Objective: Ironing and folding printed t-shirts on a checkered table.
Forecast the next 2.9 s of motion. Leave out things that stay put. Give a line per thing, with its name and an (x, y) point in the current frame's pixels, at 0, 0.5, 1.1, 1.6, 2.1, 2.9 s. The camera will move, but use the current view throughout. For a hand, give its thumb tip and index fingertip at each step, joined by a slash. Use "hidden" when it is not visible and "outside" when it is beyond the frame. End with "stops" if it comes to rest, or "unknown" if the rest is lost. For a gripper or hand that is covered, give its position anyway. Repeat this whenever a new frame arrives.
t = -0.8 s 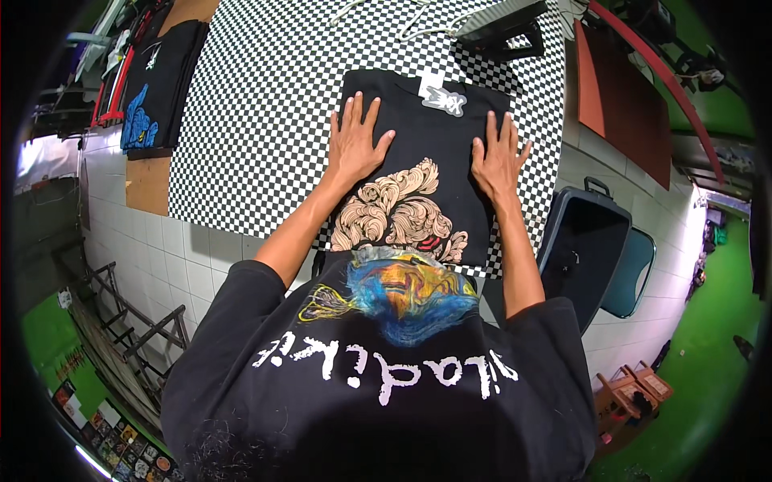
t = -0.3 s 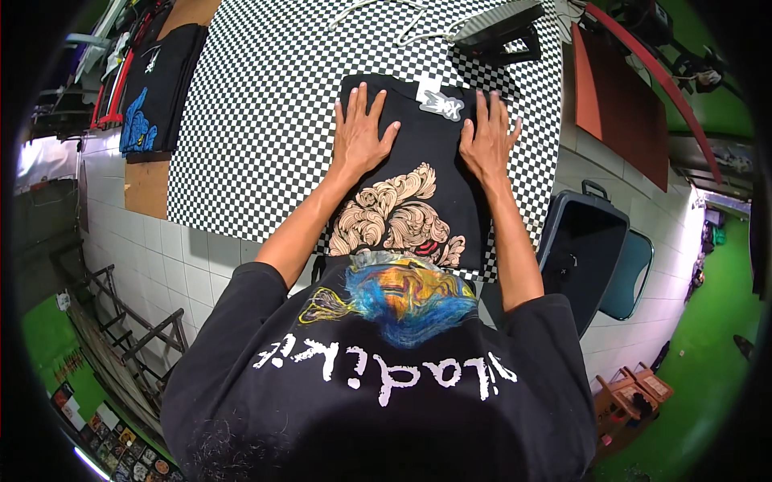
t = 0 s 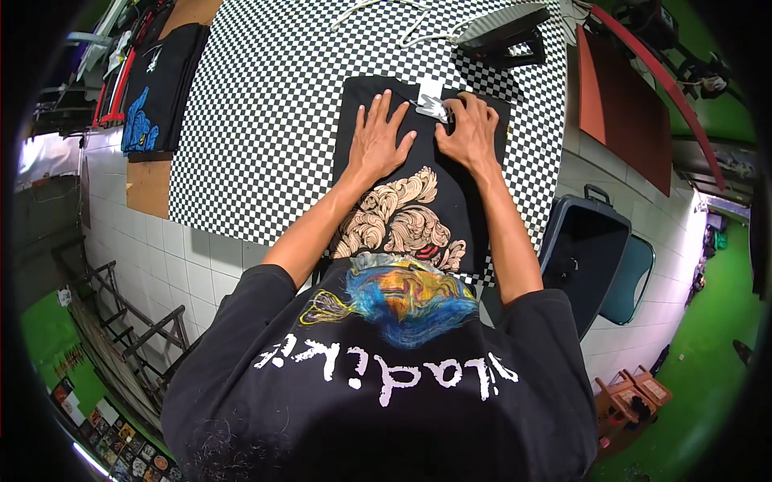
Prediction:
black clothes iron: (503, 37) (503, 37) (505, 36) (453, 66) (374, 150) (380, 106)
right hand: (446, 120)/(450, 100) (451, 81)/(429, 63) (514, 64)/(524, 56) (489, 71)/(489, 51) (409, 145)/(395, 120) (405, 106)/(398, 81)

